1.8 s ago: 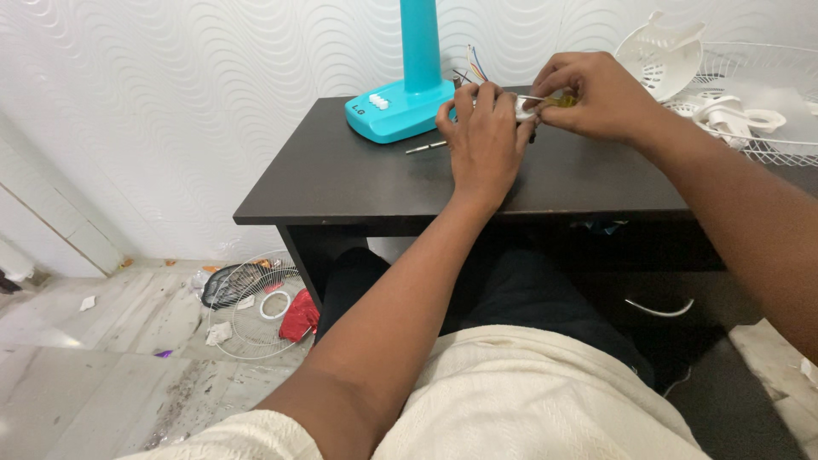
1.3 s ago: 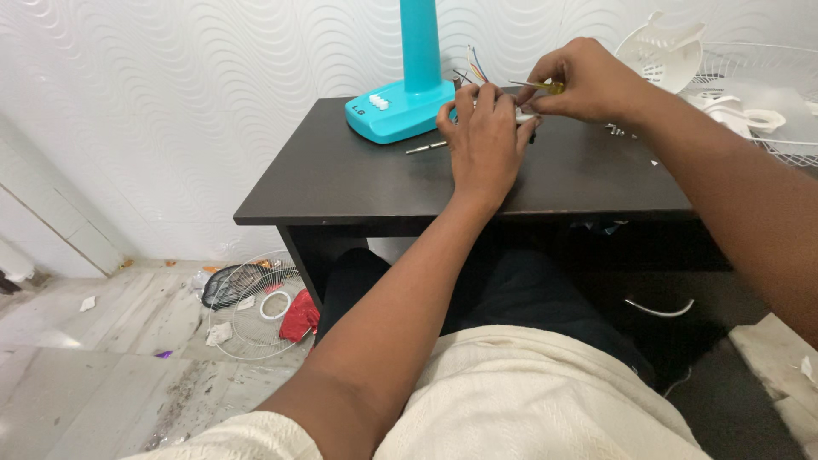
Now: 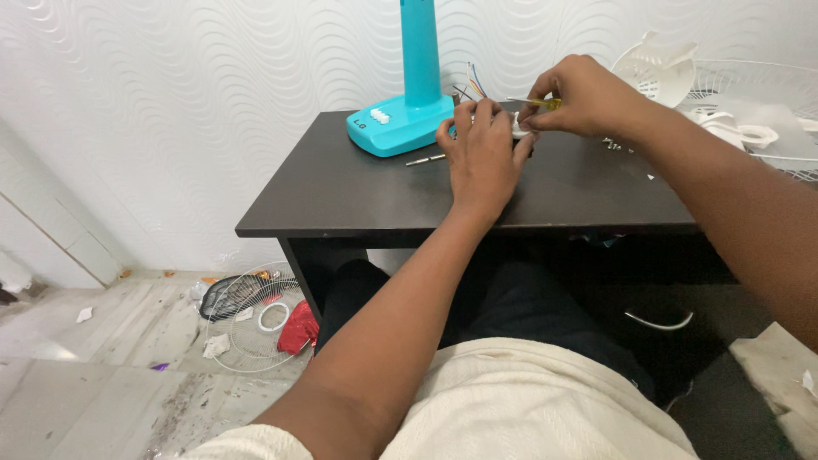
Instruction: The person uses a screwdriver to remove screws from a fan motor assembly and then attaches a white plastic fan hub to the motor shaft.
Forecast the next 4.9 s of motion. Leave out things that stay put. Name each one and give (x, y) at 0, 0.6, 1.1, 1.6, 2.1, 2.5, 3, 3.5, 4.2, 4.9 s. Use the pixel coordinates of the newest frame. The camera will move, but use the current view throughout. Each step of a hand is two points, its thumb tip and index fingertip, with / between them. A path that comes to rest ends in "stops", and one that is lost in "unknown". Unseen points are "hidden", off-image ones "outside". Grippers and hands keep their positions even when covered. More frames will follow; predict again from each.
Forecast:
yellow screwdriver: (547, 102) (568, 78) (577, 56) (548, 64) (537, 65) (526, 65) (514, 66) (510, 69) (517, 69) (512, 63)
left hand: (530, 142)/(506, 124) (532, 140)/(511, 119) (531, 136)/(513, 118) (531, 135)/(513, 118) (531, 137)/(512, 119) (530, 138)/(511, 120) (530, 136)/(511, 120) (529, 136)/(510, 119) (532, 136)/(513, 116) (531, 69)/(511, 69)
right hand: (532, 126)/(533, 112) (568, 95)/(566, 89) (573, 66)/(580, 40) (544, 64)/(542, 49) (529, 69)/(535, 49) (527, 32)/(525, 20) (503, 27)/(509, 22) (505, 34)/(501, 24) (508, 40)/(511, 27) (511, 38)/(509, 20)

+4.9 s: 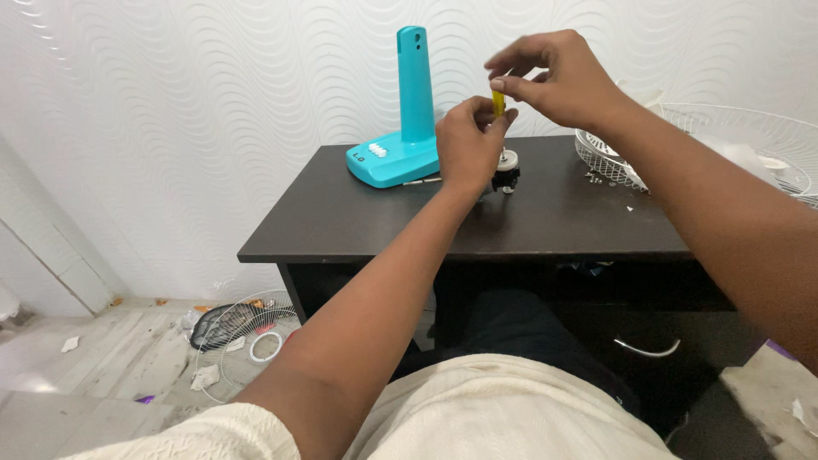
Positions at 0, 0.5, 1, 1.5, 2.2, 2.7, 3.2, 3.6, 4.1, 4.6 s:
grey fan motor assembly with white gear wheel: (493, 178) (493, 178) (493, 178) (493, 178) (493, 178) (493, 178) (493, 178) (494, 157) (482, 160) (484, 161)
left hand: (515, 111)/(498, 111) (517, 109)/(513, 107) (525, 108)/(510, 102) (521, 119)/(508, 115) (516, 118)/(513, 111) (516, 131)/(504, 129) (522, 128)/(504, 134) (522, 152)/(503, 124) (509, 183)/(462, 153) (510, 183)/(458, 148)
right hand: (496, 86)/(495, 70) (501, 88)/(504, 80) (507, 92)/(504, 80) (503, 90)/(512, 65) (508, 85)/(506, 73) (504, 81)/(505, 70) (496, 88)/(496, 77) (508, 79)/(509, 66) (511, 90)/(500, 78) (499, 100)/(511, 84)

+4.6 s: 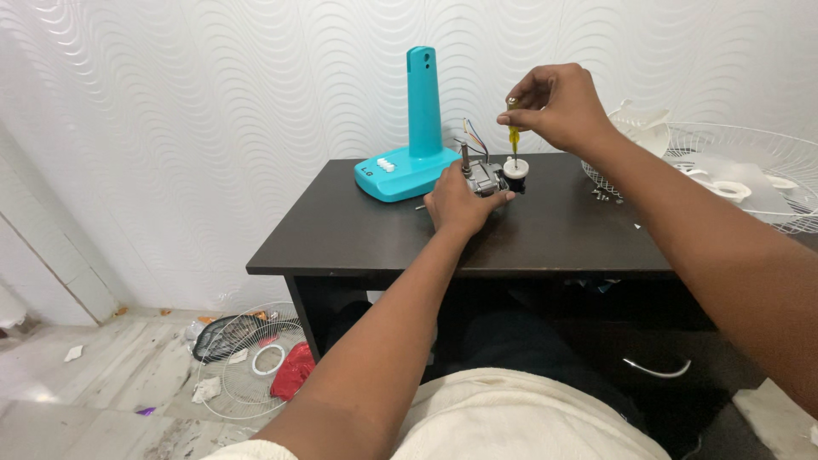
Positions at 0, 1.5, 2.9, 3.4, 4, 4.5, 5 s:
yellow screwdriver: (514, 130) (520, 119) (522, 119) (535, 110) (542, 114) (535, 115) (527, 116)
left hand: (513, 199)/(463, 164) (516, 196)/(462, 163) (510, 204)/(463, 162) (513, 177)/(433, 138) (515, 169)/(507, 153) (522, 171)/(510, 129) (521, 174)/(507, 130)
right hand: (504, 119)/(515, 103) (504, 109)/(518, 88) (516, 142)/(523, 130) (527, 136)/(536, 71) (541, 111)/(540, 73) (529, 114)/(535, 82) (523, 116)/(524, 88)

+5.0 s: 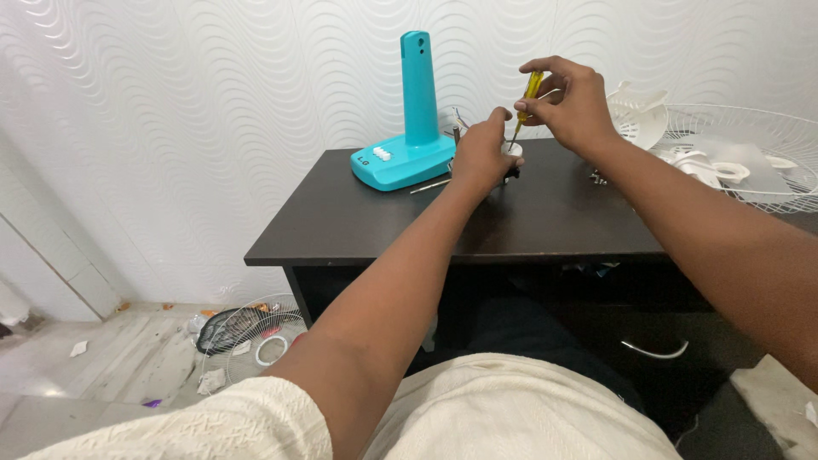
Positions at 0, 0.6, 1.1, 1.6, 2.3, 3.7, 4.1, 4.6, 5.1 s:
yellow screwdriver: (527, 102) (512, 111) (505, 111) (513, 108) (513, 100) (573, 111) (553, 162) (549, 183) (554, 180)
left hand: (521, 162)/(507, 117) (521, 158)/(495, 125) (516, 154)/(493, 123) (516, 154)/(491, 124) (517, 153)/(492, 122) (512, 148)/(493, 129) (468, 167)/(437, 139) (477, 196)/(448, 148) (470, 199)/(444, 153)
right hand: (523, 102)/(523, 73) (509, 97)/(501, 84) (496, 98)/(503, 83) (500, 94)/(525, 84) (502, 89)/(506, 70) (572, 97)/(589, 78) (547, 170)/(551, 155) (551, 189)/(551, 176) (552, 190)/(553, 176)

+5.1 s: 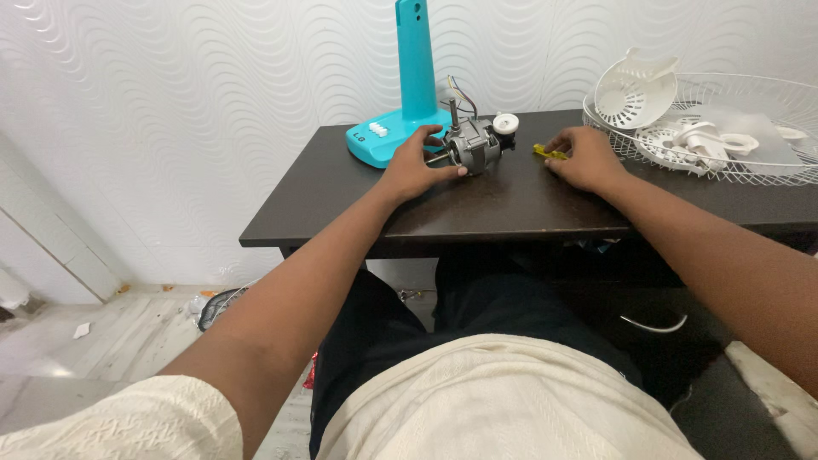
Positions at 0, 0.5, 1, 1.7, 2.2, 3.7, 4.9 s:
grey fan motor assembly with white gear wheel: (477, 146) (476, 146) (493, 146) (500, 150) (495, 155) (487, 153) (493, 150)
left hand: (465, 174)/(438, 127) (466, 180)/(441, 123) (444, 134)/(457, 127) (469, 159)/(450, 122) (472, 179)/(455, 129) (474, 182)/(463, 132) (468, 177)/(462, 123)
right hand: (550, 164)/(551, 150) (534, 152)/(538, 143) (480, 140)/(526, 123) (500, 168)/(509, 124) (501, 192)/(511, 125) (508, 176)/(510, 130) (516, 156)/(511, 136)

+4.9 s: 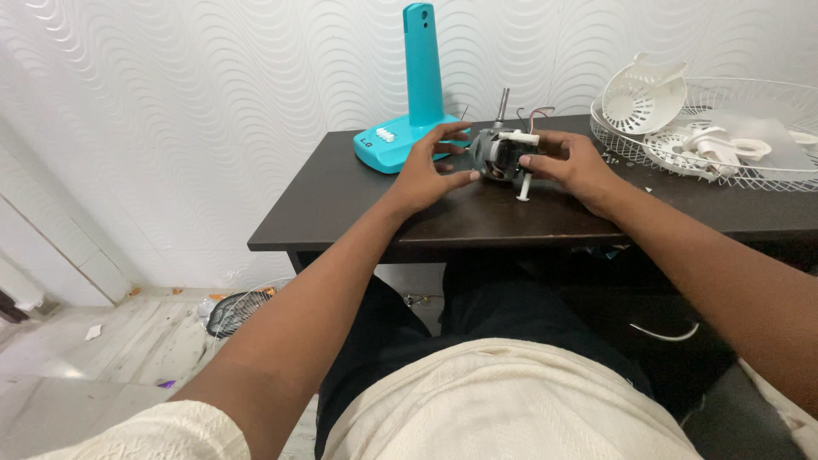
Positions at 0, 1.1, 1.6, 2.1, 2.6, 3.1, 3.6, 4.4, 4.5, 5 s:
grey fan motor assembly with white gear wheel: (500, 153) (490, 154) (488, 153) (481, 149) (461, 125) (459, 126) (462, 128) (465, 135) stops
small metal screw: hidden hidden hidden (572, 130) (520, 133) (486, 136) (486, 139) (492, 148) stops
left hand: (475, 181)/(468, 126) (497, 187)/(471, 130) (496, 186)/(468, 128) (489, 180)/(457, 130) (474, 154)/(444, 114) (473, 157)/(442, 112) (470, 163)/(446, 111) (475, 172)/(451, 114) stops
right hand: (523, 160)/(518, 139) (617, 143)/(613, 128) (605, 167)/(620, 151) (573, 131)/(576, 127) (525, 136)/(527, 131) (491, 138)/(493, 129) (492, 139)/(496, 130) (496, 150)/(499, 147) (496, 148)/(500, 145) (491, 147)/(495, 140)

